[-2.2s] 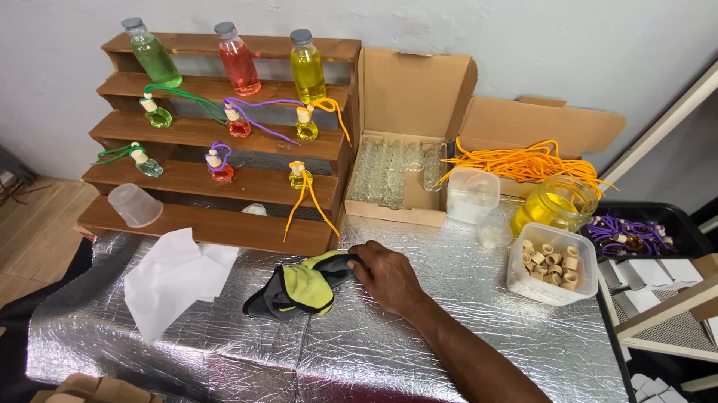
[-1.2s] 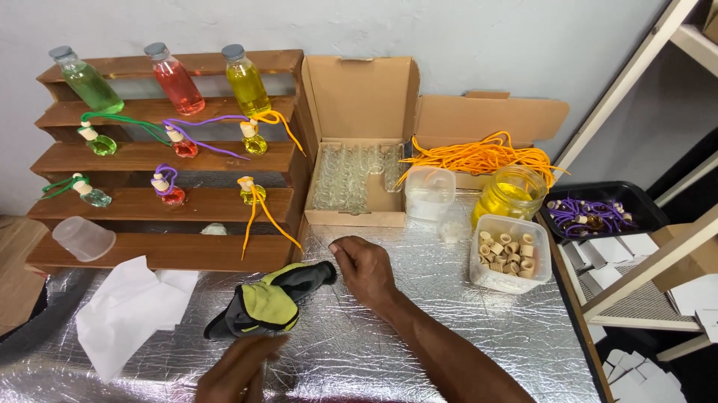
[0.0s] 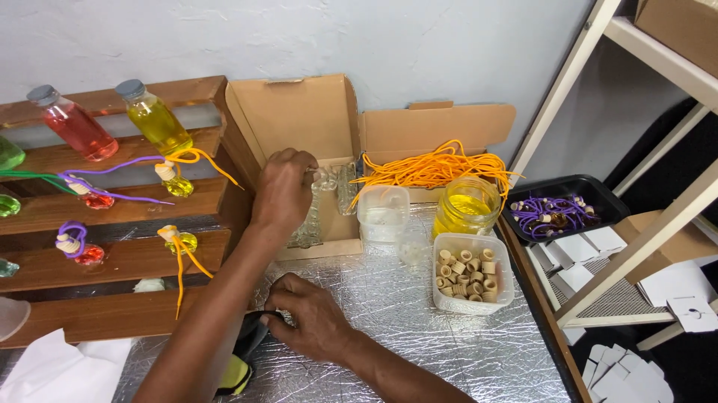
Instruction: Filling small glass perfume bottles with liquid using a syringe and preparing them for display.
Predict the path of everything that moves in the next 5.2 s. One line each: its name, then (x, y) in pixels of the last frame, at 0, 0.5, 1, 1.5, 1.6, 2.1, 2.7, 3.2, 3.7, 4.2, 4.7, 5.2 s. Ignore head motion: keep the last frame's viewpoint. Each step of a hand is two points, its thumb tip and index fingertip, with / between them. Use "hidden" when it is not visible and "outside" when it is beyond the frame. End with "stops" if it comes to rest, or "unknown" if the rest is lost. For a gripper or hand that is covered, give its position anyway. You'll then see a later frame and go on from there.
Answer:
yellow-green and gray cloth: (243, 353) (293, 327) (295, 321) (292, 325) (291, 326) (300, 332) (302, 330) (306, 325) (301, 325) (288, 320) (296, 308) (299, 312)
left hand: (301, 175)/(315, 168) (297, 263)/(309, 253) (304, 273)/(307, 264) (295, 270)/(296, 261) (294, 271)/(298, 262) (304, 281)/(301, 256) (291, 263)/(310, 263) (307, 275)/(307, 253) (290, 261)/(303, 277) (284, 259)/(292, 271) (293, 265)/(294, 260) (292, 265)/(295, 255)
right hand: (265, 317)/(268, 313) (308, 254)/(312, 259) (299, 252)/(307, 248) (280, 281)/(298, 275) (279, 282)/(301, 278) (299, 264)/(299, 270) (302, 261)/(297, 279) (315, 251)/(307, 273) (292, 273)/(298, 277) (279, 277)/(275, 267) (297, 259)/(295, 249) (299, 263)/(297, 256)

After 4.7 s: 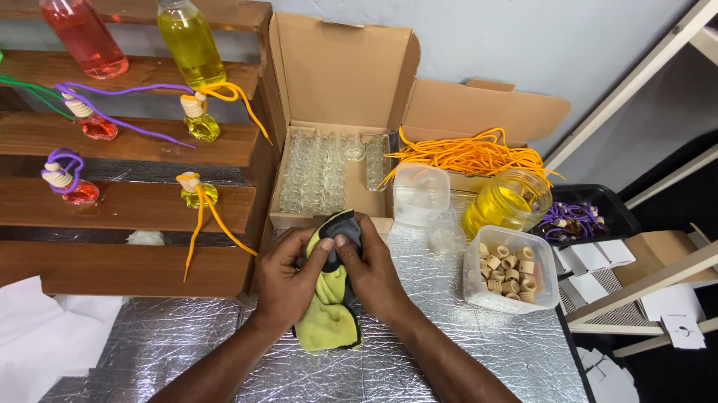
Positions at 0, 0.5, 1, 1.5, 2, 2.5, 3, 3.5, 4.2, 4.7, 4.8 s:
yellow-green and gray cloth: (329, 289) (332, 293) (325, 294) (323, 295) (330, 289) (332, 300) (331, 306) (326, 309) (337, 291) (275, 334) (279, 339)
small clear glass perfume bottle: hidden hidden hidden hidden hidden hidden hidden hidden hidden (281, 231) (313, 249)
left hand: (330, 241)/(330, 236) (327, 241)/(330, 230) (312, 238)/(325, 266) (325, 231)/(337, 256) (323, 223)/(341, 245) (310, 222)/(332, 235) (328, 237)/(348, 248) (322, 231)/(336, 220) (330, 241)/(335, 213) (292, 239)/(289, 210) (327, 262)/(331, 238)
right hand: (337, 235)/(332, 223) (337, 239)/(334, 232) (322, 254)/(333, 227) (326, 248)/(332, 237) (353, 226)/(358, 216) (343, 244)/(347, 238) (348, 234)/(352, 227) (323, 248)/(328, 237) (359, 222)/(354, 215) (276, 344)/(275, 280) (282, 348)/(286, 284)

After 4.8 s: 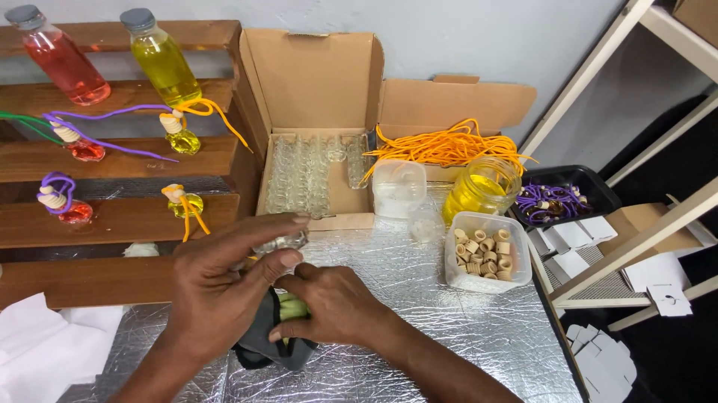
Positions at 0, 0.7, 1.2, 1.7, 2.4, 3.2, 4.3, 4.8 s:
yellow-green and gray cloth: (274, 334) (209, 301) stops
small clear glass perfume bottle: (283, 241) (347, 261) (370, 262) (369, 260) (373, 260) (376, 263) (378, 272) (378, 272)
clear plastic syringe: hidden hidden hidden hidden hidden (502, 158) (497, 175) (487, 171)
left hand: (296, 252)/(299, 230) (367, 246)/(369, 243) (370, 274)/(375, 251) (370, 272)/(372, 254) (382, 271)/(377, 249) (384, 274)/(387, 252) (453, 213)/(459, 203) (496, 184)/(488, 173)
right hand: (272, 338)/(274, 280) (353, 262)/(342, 265) (445, 168)/(437, 150) (412, 185)/(398, 181) (406, 184)/(406, 178) (514, 162)/(528, 161) (508, 165)/(509, 161) (500, 168)/(501, 163)

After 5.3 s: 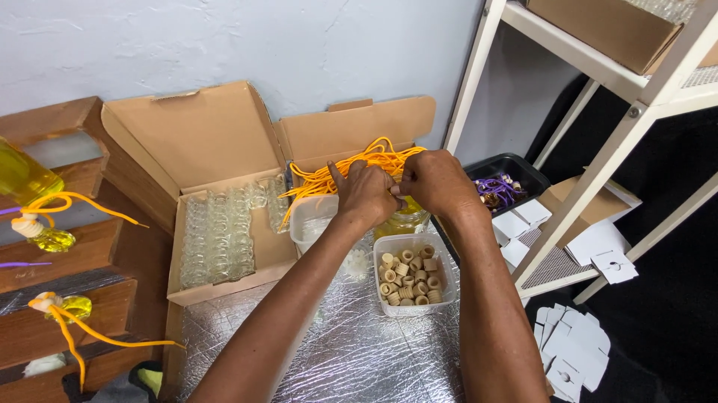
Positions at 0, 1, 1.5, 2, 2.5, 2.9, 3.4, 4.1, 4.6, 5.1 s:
small clear glass perfume bottle: (310, 320) (310, 320) (310, 320) (310, 320) (310, 320) (310, 320) (310, 320) (294, 299) (300, 303) (300, 303)
clear plastic syringe: (396, 191) (401, 190) (403, 188) (409, 177) (404, 178) (405, 159) (431, 161) (301, 244) (308, 255) (298, 269)
left hand: (395, 199)/(395, 202) (388, 198)/(398, 204) (394, 201)/(397, 199) (397, 179)/(401, 189) (402, 189)/(403, 183) (390, 176)/(394, 167) (322, 360)/(317, 305) (292, 313)/(296, 294) (298, 316)/(300, 301) (295, 317)/(298, 301)
right hand: (398, 188)/(401, 184) (400, 173)/(408, 173) (403, 165)/(411, 168) (410, 150)/(422, 160) (405, 149)/(416, 160) (395, 168)/(402, 165) (422, 166)/(443, 174) (294, 239)/(307, 198) (301, 266)/(333, 206) (296, 273)/(316, 216)

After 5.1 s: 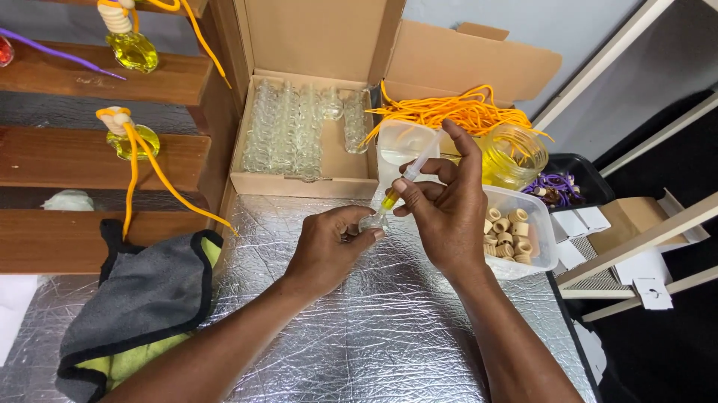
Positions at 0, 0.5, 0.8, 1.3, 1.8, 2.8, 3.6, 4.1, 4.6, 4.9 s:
right hand: (401, 182)/(452, 123) (397, 185)/(445, 127) (399, 186)/(448, 128) (396, 187)/(441, 130) (400, 188)/(439, 132) (398, 189)/(434, 133) (395, 189)/(429, 135) (396, 189)/(429, 136) (396, 188)/(427, 137) (394, 189)/(424, 139)

